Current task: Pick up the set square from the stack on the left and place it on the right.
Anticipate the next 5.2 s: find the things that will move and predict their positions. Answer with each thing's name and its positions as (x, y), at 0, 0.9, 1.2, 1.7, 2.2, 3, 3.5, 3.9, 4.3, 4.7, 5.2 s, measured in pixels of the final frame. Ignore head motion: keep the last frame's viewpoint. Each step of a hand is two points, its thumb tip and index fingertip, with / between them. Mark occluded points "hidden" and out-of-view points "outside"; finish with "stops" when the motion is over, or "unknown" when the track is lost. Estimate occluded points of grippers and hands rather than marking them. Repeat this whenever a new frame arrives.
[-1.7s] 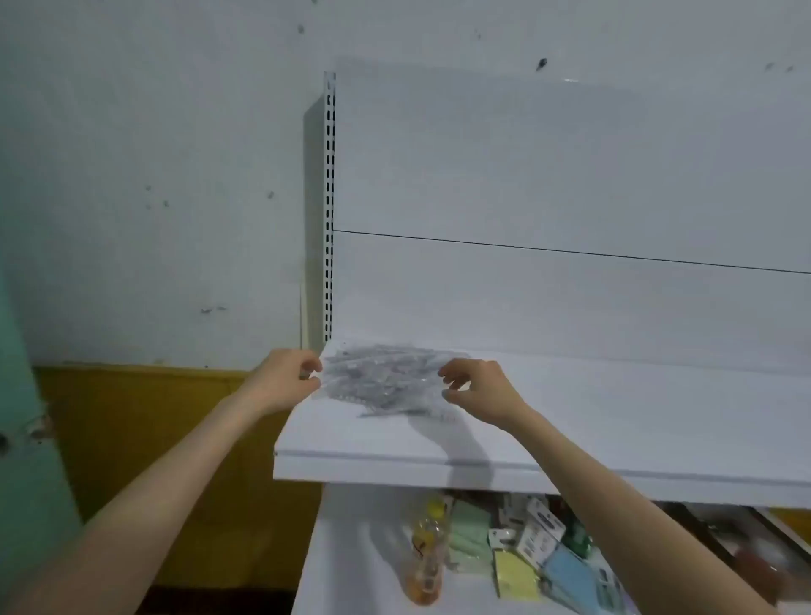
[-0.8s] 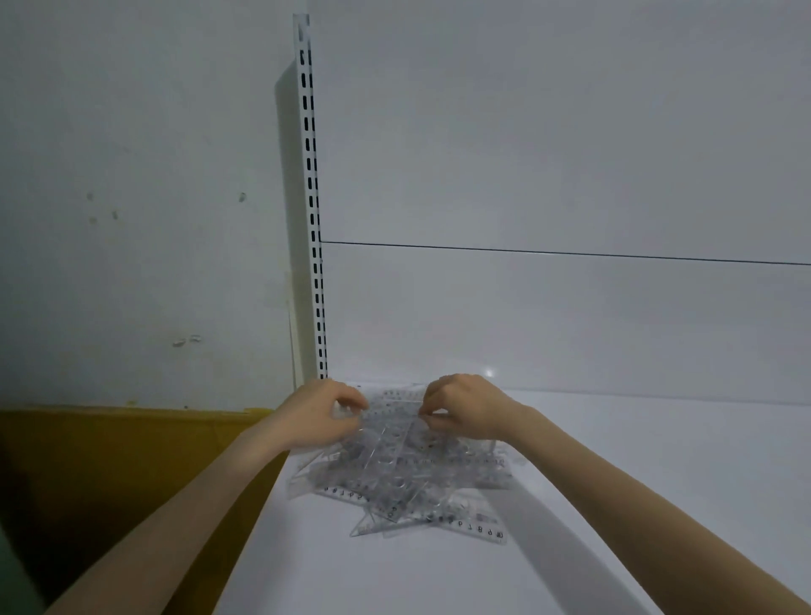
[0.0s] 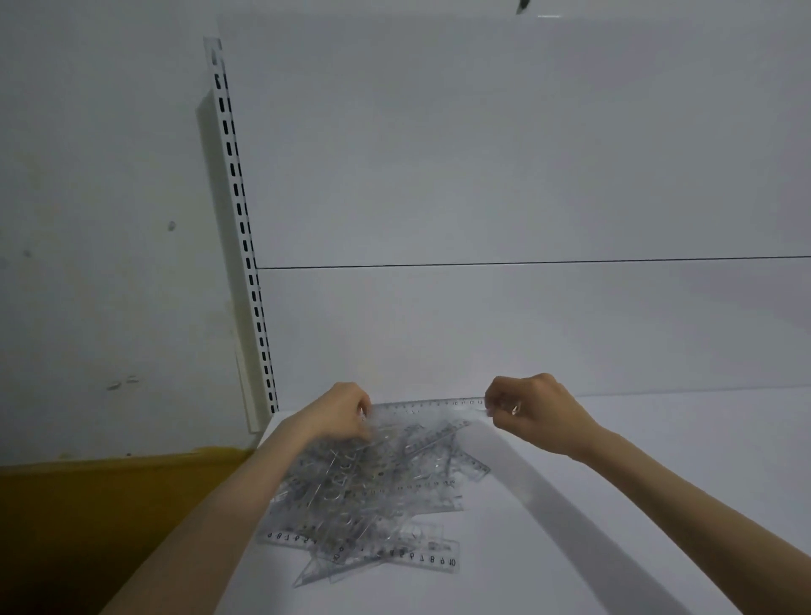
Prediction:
clear straight ruler: (431, 410) (695, 368) outside outside outside outside stops
clear straight ruler with bold numbers: hidden (650, 374) outside outside outside hidden hidden hidden hidden hidden hidden
clear straight ruler: hidden hidden hidden hidden hidden hidden hidden hidden hidden (455, 486) (506, 482)
left hand: (372, 431)/(369, 420) (667, 426)/(642, 414) outside outside outside outside (597, 601)/(580, 613) (284, 542)/(278, 533) (361, 476)/(338, 490) (341, 486)/(329, 483) (347, 529)/(333, 516)
right hand: (496, 409)/(493, 412) outside outside outside outside outside (729, 520)/(701, 517) (427, 521)/(403, 472) (465, 489)/(424, 481) (509, 496)/(475, 451) (568, 507)/(559, 480)

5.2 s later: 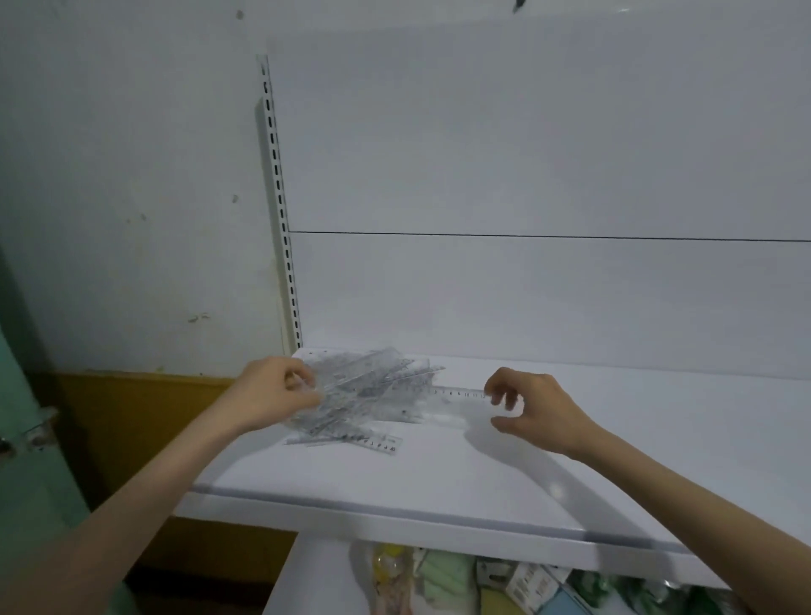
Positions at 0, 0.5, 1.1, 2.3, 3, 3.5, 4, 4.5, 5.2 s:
clear straight ruler: (456, 399) (717, 437) outside outside hidden hidden hidden hidden hidden
clear straight ruler: (340, 377) (605, 360) outside hidden hidden hidden hidden hidden hidden
clear straight ruler: hidden hidden hidden hidden hidden hidden hidden (382, 349) (429, 332)
left hand: (324, 395)/(318, 387) (610, 378)/(587, 387) outside outside outside/(806, 439) (425, 550)/(425, 563) (270, 437)/(271, 426) (360, 404)/(346, 397) (332, 416)/(339, 387)
right hand: (496, 421)/(490, 398) (797, 492)/(784, 442) outside outside outside (570, 463)/(546, 452) (378, 420)/(360, 381) (426, 357)/(420, 353) (489, 328)/(481, 328)

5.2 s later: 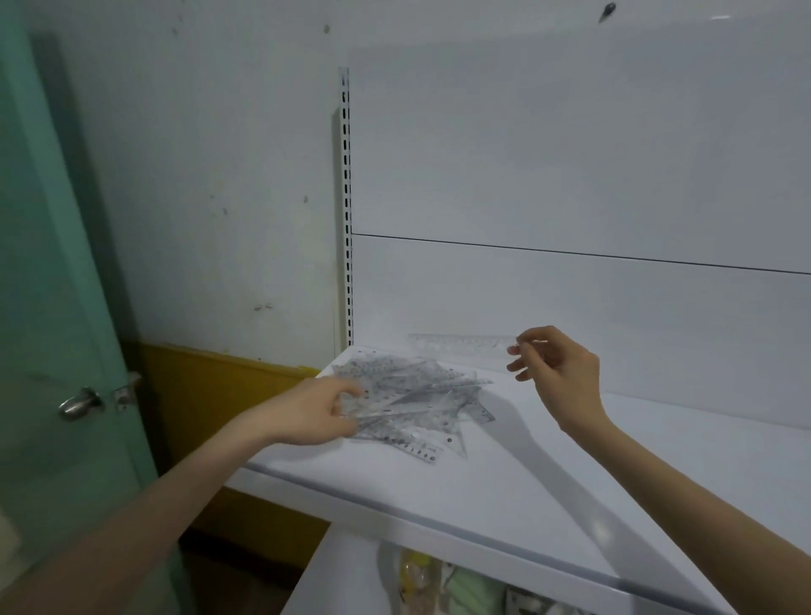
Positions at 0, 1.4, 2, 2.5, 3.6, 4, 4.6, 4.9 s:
clear straight ruler: (464, 345) outside outside outside hidden hidden hidden hidden
clear straight ruler: (387, 403) outside outside outside hidden hidden hidden hidden
left hand: (360, 421)/(369, 392) outside outside outside (763, 586)/(730, 560) outside (311, 464)/(310, 447) (362, 415)/(364, 378)
right hand: (528, 347)/(519, 346) outside outside outside outside (552, 531)/(524, 497) (448, 425)/(439, 406) (398, 402)/(404, 373)

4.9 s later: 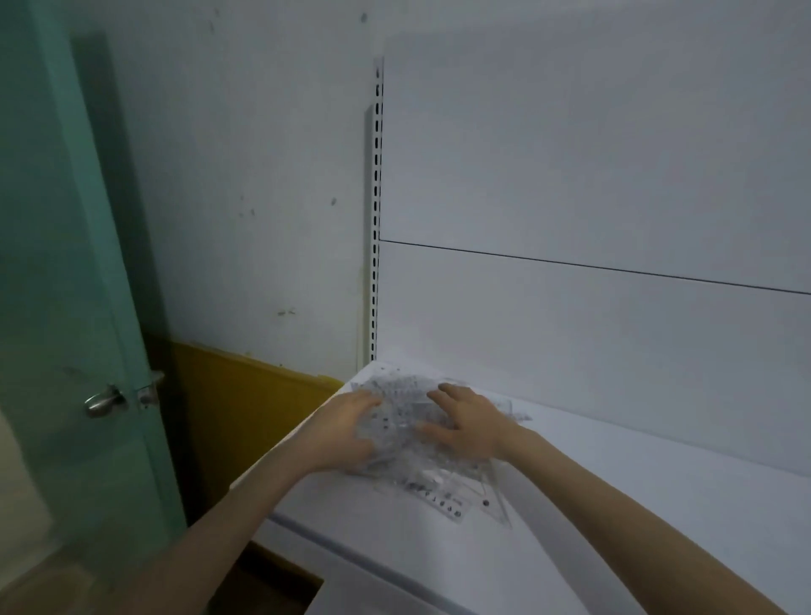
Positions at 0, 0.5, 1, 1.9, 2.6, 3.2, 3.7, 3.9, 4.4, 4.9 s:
clear plastic set square: hidden hidden (394, 369) (590, 479) (677, 519) (716, 535) stops
clear plastic set square: hidden hidden (456, 396) (763, 554) (787, 550) (778, 552) (755, 543) stops
left hand: (379, 436)/(385, 394) (376, 411)/(396, 403) (379, 370)/(392, 369) (629, 455)/(628, 469) (761, 516)/(753, 523) (569, 455)/(562, 451) (371, 400)/(373, 400) (341, 392)/(357, 375) (395, 396)/(407, 383) (415, 380)/(421, 343)
right hand: (420, 425)/(430, 391) (435, 419)/(421, 413) (466, 384)/(463, 392) outside/(784, 527) (796, 537)/(770, 519) (791, 531)/(786, 497) (524, 412)/(514, 410) (432, 428)/(442, 397) (454, 400)/(464, 412) (487, 372)/(486, 372)

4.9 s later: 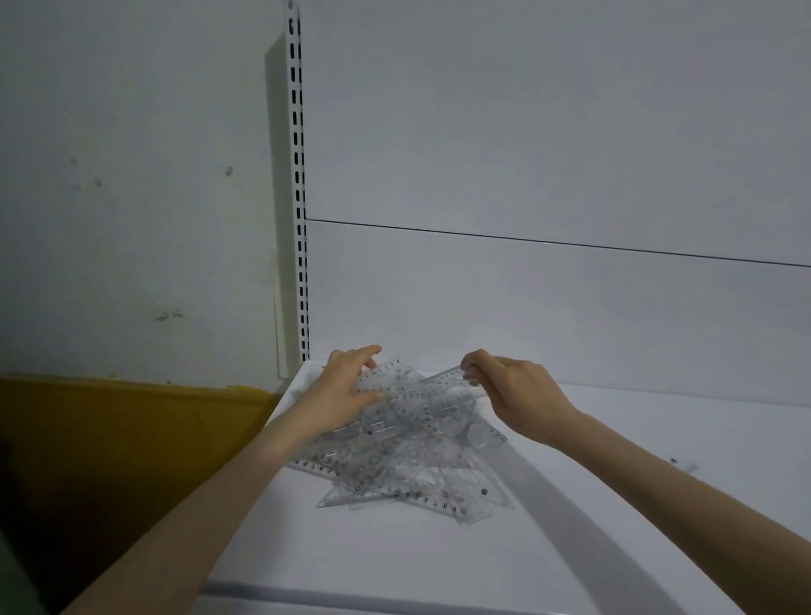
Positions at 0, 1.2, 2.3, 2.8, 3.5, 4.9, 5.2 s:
clear set square with bold numbers: (384, 378) (780, 472) outside stops
clear plastic set square: (444, 385) outside outside hidden hidden hidden hidden
clear set square with printed scale: hidden hidden hidden hidden hidden (578, 408) (630, 456)
clear plastic set square: hidden hidden hidden hidden hidden (470, 377) (566, 406)
left hand: (386, 389)/(384, 345) outside outside (774, 471)/(752, 443) (374, 411)/(359, 379) (464, 361)/(469, 370) (553, 407)/(564, 395)
right hand: (476, 369)/(468, 368) outside outside outside (422, 444)/(426, 413) (640, 436)/(619, 422) (702, 479)/(693, 491)

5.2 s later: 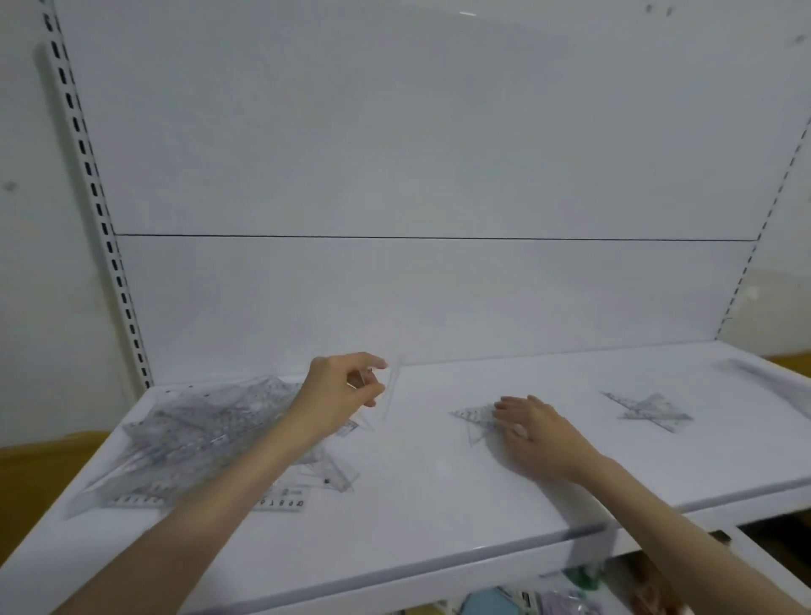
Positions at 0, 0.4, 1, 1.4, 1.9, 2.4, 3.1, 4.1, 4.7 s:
clear set square with printed scale: (479, 417) (487, 417) (500, 418) stops
clear plastic set square: (388, 384) (470, 408) (667, 418) (658, 405) hidden hidden hidden hidden hidden
clear straight ruler: hidden hidden hidden hidden hidden hidden (300, 373) (372, 376) (384, 395)
clear plastic set square: hidden hidden hidden hidden (348, 465) (348, 465) (348, 465) (376, 491) (349, 455)
left hand: (378, 387)/(385, 375) (468, 423)/(459, 394) (570, 421)/(584, 418) (600, 406)/(602, 404) (513, 398)/(510, 389) (264, 457)/(244, 430) (277, 460)/(264, 437) (345, 502)/(354, 500) (340, 491)/(339, 474)
right hand: (502, 423)/(504, 434) (460, 447)/(479, 373) (688, 430)/(689, 430) (684, 405)/(668, 416) (599, 380)/(577, 369) (306, 457)/(303, 410) (331, 383)/(327, 398) (396, 387)/(385, 392) (413, 415)/(397, 412)

